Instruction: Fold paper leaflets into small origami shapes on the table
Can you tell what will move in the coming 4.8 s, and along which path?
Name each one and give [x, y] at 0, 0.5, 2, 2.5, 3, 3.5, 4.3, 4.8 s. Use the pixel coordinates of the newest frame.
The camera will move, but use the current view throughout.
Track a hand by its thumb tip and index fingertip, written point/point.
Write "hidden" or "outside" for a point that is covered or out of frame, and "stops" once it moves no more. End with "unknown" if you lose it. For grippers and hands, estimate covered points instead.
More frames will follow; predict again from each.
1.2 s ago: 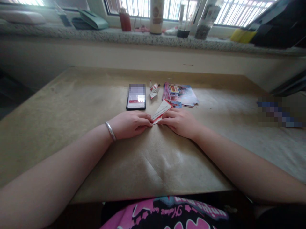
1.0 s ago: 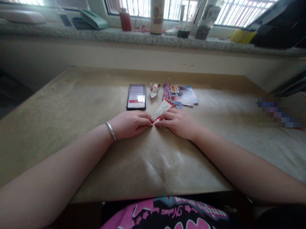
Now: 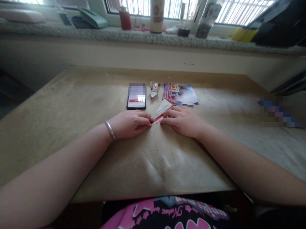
right hand: [168, 123]/[160, 123] [172, 122]/[164, 122] [191, 117]/[178, 119] [196, 115]/[184, 118] [173, 125]/[160, 122] [168, 128]/[156, 124] [177, 124]/[165, 123] [186, 119]/[177, 122]

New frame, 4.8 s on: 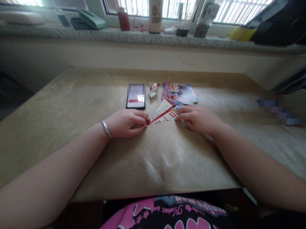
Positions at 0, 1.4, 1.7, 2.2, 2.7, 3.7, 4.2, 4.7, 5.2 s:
colorful square paper leaflet: [164, 112] [162, 114] [161, 114] [162, 115] [163, 118] [162, 119] [160, 118] [161, 117] [162, 116]
left hand: [143, 128]/[147, 130] [149, 124]/[150, 126] [150, 125]/[153, 123] [150, 125]/[155, 123] [152, 124]/[155, 124] [152, 125]/[160, 125] [151, 125]/[157, 121] [150, 125]/[154, 116] [145, 120]/[143, 119]
right hand: [184, 119]/[176, 122] [175, 114]/[173, 111] [174, 114]/[172, 111] [181, 107]/[179, 115] [175, 124]/[172, 119] [169, 121]/[158, 115] [171, 122]/[162, 122] [175, 131]/[168, 123] [179, 122]/[173, 122]

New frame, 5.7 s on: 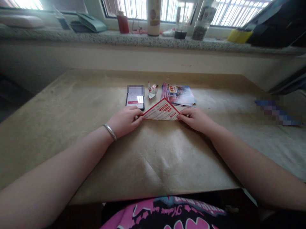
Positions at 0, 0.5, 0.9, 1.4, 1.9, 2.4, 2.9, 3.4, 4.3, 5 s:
colorful square paper leaflet: [163, 112] [160, 113] [160, 114] [162, 113] [161, 119] [159, 118] [158, 116] [157, 115] [154, 112] [154, 113]
left hand: [144, 117]/[143, 118] [150, 119]/[139, 122] [145, 120]/[136, 122] [143, 122]/[142, 118] [143, 118]/[145, 120] [149, 126]/[153, 125] [148, 127]/[154, 127] [148, 137]/[151, 129] [152, 122]/[147, 127] [147, 119]/[144, 121]
right hand: [178, 116]/[177, 121] [167, 119]/[173, 113] [175, 120]/[178, 116] [180, 120]/[182, 119] [180, 124]/[180, 126] [177, 124]/[173, 125] [173, 127]/[166, 126] [168, 128]/[168, 129] [167, 127]/[165, 129] [168, 123]/[164, 123]

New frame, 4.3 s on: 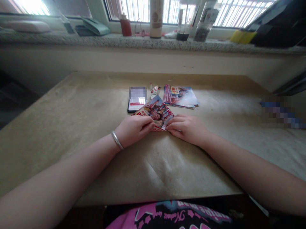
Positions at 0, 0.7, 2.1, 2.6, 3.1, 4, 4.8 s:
left hand: [155, 125]/[150, 129] [150, 121]/[146, 123] [151, 127]/[154, 124] [152, 128]/[151, 125] [154, 127]/[155, 124] [155, 129]/[158, 123] [157, 129]/[161, 123]
right hand: [169, 129]/[167, 132] [171, 126]/[167, 125] [170, 126]/[163, 125] [170, 125]/[163, 125] [171, 125]/[166, 125] [171, 124]/[168, 125] [174, 123]/[170, 124]

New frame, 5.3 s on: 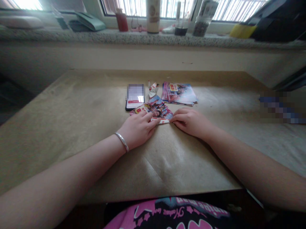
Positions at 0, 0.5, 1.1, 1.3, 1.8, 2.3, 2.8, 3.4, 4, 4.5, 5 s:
left hand: [157, 127]/[161, 120] [156, 127]/[161, 120] [156, 127]/[161, 121] [156, 127]/[160, 121] [155, 128]/[160, 121] [155, 128]/[160, 121] [156, 127]/[161, 120] [155, 129]/[160, 121] [153, 130]/[164, 123] [151, 130]/[159, 125] [148, 129]/[158, 127]
right hand: [175, 122]/[170, 124] [175, 122]/[168, 124] [180, 122]/[174, 124] [182, 122]/[176, 124] [186, 121]/[180, 124] [185, 119]/[176, 121] [176, 124]/[168, 124] [172, 125]/[163, 124] stops

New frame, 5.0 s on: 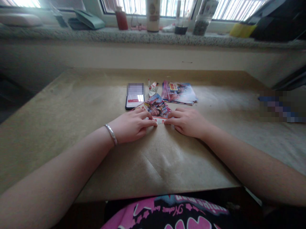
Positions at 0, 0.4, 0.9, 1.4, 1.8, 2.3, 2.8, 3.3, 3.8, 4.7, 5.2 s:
colorful square paper leaflet: [156, 110] [156, 111] [156, 111] [156, 112] [156, 111] [156, 112] [157, 111] [158, 110] [163, 114] [165, 120] [166, 119]
left hand: [148, 127]/[158, 125] [144, 128]/[155, 127] [140, 127]/[151, 129] [133, 128]/[144, 131] [133, 128]/[143, 132] [133, 128]/[141, 132] [137, 126]/[139, 131] [150, 125]/[155, 124] [153, 128]/[163, 132] [153, 125]/[156, 121] [157, 137]/[160, 124]
right hand: [173, 124]/[165, 123] [173, 124]/[165, 123] [174, 123]/[166, 124] [174, 124]/[167, 124] [173, 126]/[165, 124] [181, 123]/[175, 124] [187, 121]/[183, 124] [187, 111]/[179, 108] [184, 108]/[175, 104] [178, 118]/[176, 114] [175, 122]/[172, 117]

